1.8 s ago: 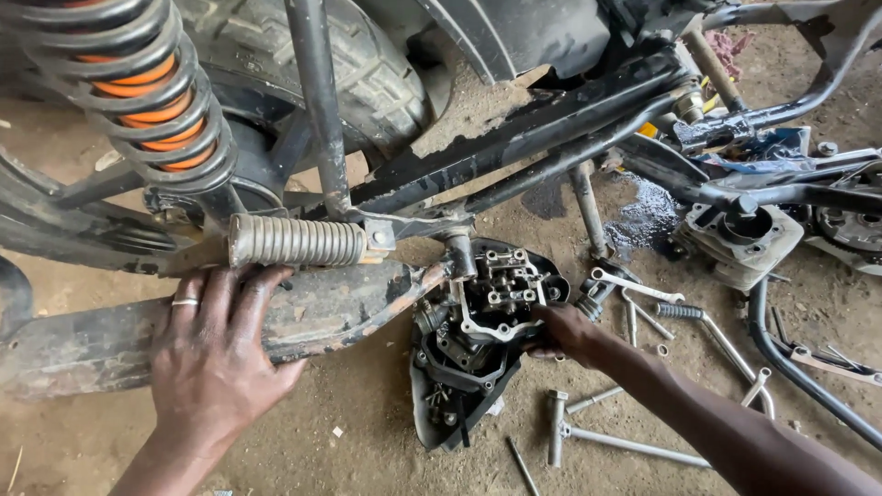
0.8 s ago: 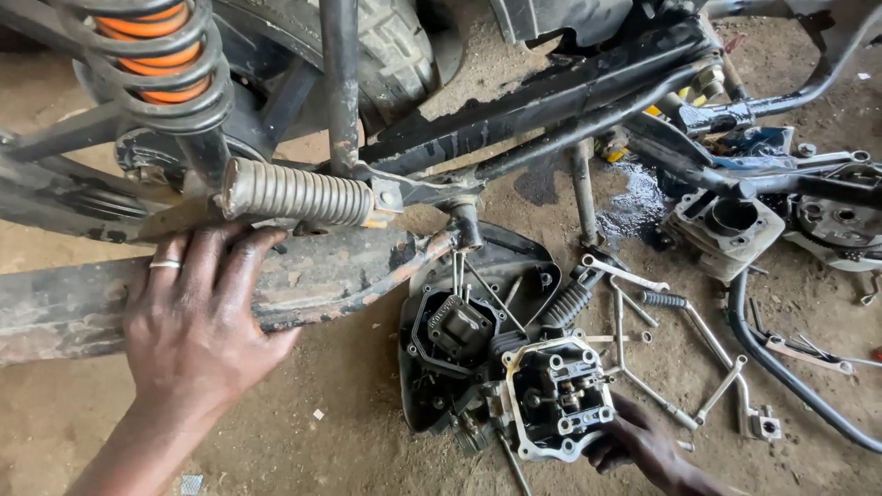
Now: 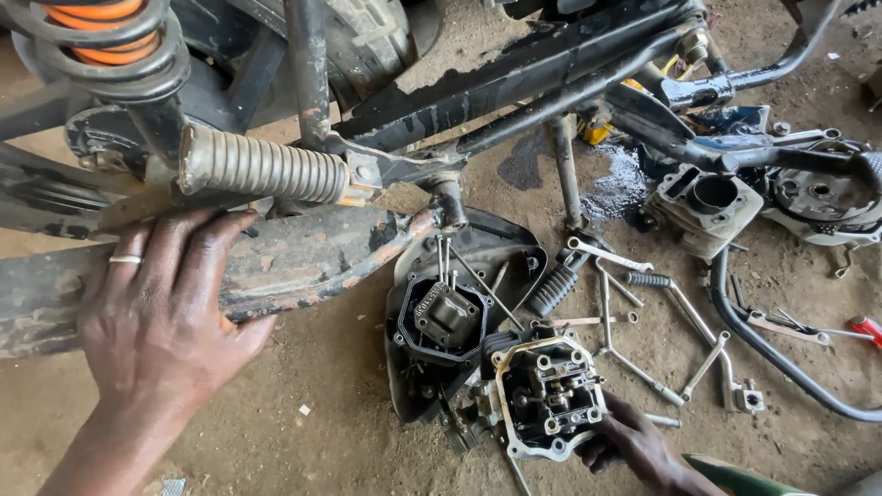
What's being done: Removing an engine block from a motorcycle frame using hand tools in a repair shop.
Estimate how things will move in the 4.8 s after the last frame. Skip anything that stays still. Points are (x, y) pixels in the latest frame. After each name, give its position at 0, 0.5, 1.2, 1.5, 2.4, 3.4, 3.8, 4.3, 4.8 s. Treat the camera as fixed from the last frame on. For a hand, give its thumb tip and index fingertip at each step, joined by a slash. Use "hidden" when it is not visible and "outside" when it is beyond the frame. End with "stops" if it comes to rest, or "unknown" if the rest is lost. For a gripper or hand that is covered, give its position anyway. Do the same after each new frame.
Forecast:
metal cylinder head: (543, 395) (544, 401) (546, 402) (546, 402) (529, 393) (567, 451) (569, 446) (561, 441) (552, 423)
black valve cover holding bolts: (442, 320) (442, 320) (437, 317) (437, 321) (415, 372) (403, 415) (400, 400) (404, 393) (400, 408)
left hand: (246, 300)/(241, 218) (307, 350)/(284, 335) (414, 328)/(383, 310) (411, 331)/(383, 309) (386, 388)/(366, 355) (362, 432)/(355, 405) (361, 420)/(343, 382) (369, 409)/(352, 382) (363, 424)/(346, 385)
right hand: (591, 406)/(574, 394) (596, 416)/(579, 395) (597, 418)/(574, 415) (596, 424)/(573, 414) (596, 407)/(564, 387) outside/(619, 444) outside/(617, 453) (612, 495)/(607, 453) (606, 441)/(588, 428)

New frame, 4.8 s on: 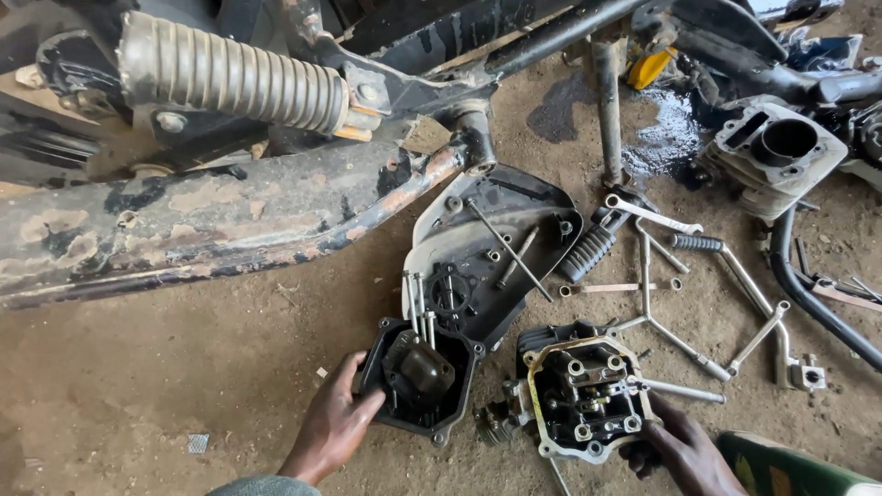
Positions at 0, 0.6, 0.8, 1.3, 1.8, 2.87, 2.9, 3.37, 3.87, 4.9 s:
metal cylinder head: (582, 394) (602, 390) (608, 390) (620, 370) (518, 343) (521, 207) (518, 205) (524, 141) (522, 235) hidden
black valve cover holding bolts: (420, 376) (421, 455) (448, 458) (460, 460) stops
left hand: (382, 390)/(365, 349) (383, 486)/(378, 435) (405, 489)/(406, 435) (427, 405)/(420, 384) (472, 353)/(460, 289) (428, 191)/(480, 235) (420, 180)/(474, 231) (420, 158)/(462, 187) (465, 254)/(479, 241) (412, 292)/(399, 297)
right hand: (642, 415)/(621, 400) (665, 411)/(650, 388) (674, 411)/(665, 391) (685, 398)/(667, 369) (588, 350)/(557, 374) (510, 112)/(540, 143) (512, 113)/(542, 146) (516, 92)/(540, 137) (554, 131)/(570, 158) unknown

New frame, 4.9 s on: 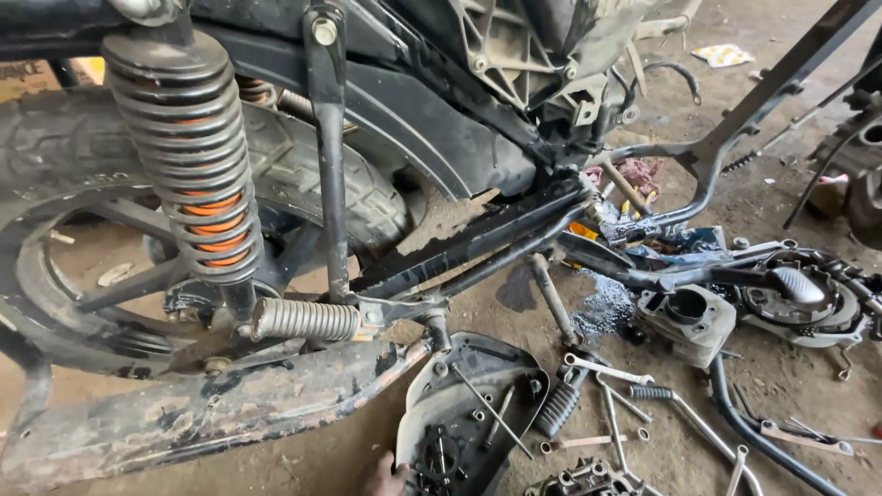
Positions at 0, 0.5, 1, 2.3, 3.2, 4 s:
black plastic side cover used as a parts tray: (466, 413) (442, 415) (441, 453) (435, 448) stops
long thin metal rod: (492, 411) (492, 411) (492, 411) (465, 451) outside (408, 478)
left hand: (409, 460)/(396, 467) (377, 443)/(376, 447) (363, 464)/(357, 473) (448, 484)/(439, 448) outside outside/(405, 482)

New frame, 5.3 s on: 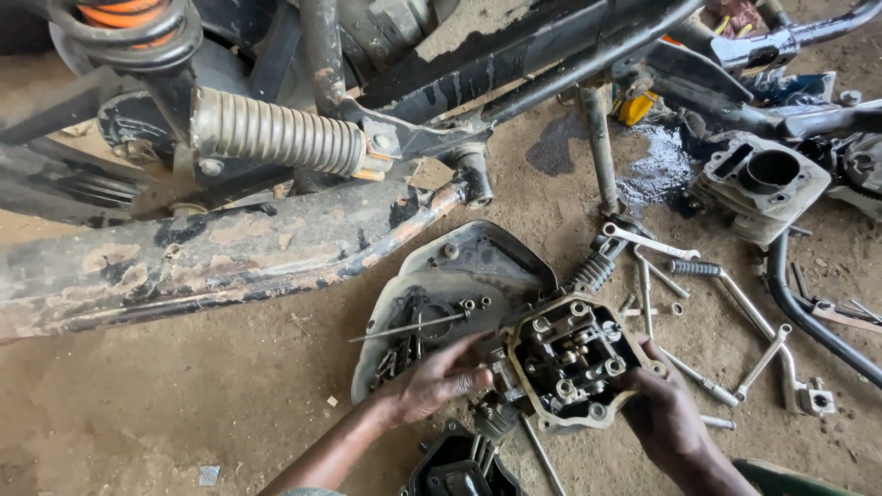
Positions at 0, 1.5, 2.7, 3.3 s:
metal cylinder head: (565, 361) (482, 309) (451, 314) (451, 314)
left hand: (478, 374)/(488, 330) (440, 344)/(410, 319) (848, 489)/outside (653, 372)/(689, 266)
right hand: (616, 385)/(616, 348) (527, 317)/(529, 287) (579, 399)/(561, 334) (784, 329)/(813, 326)

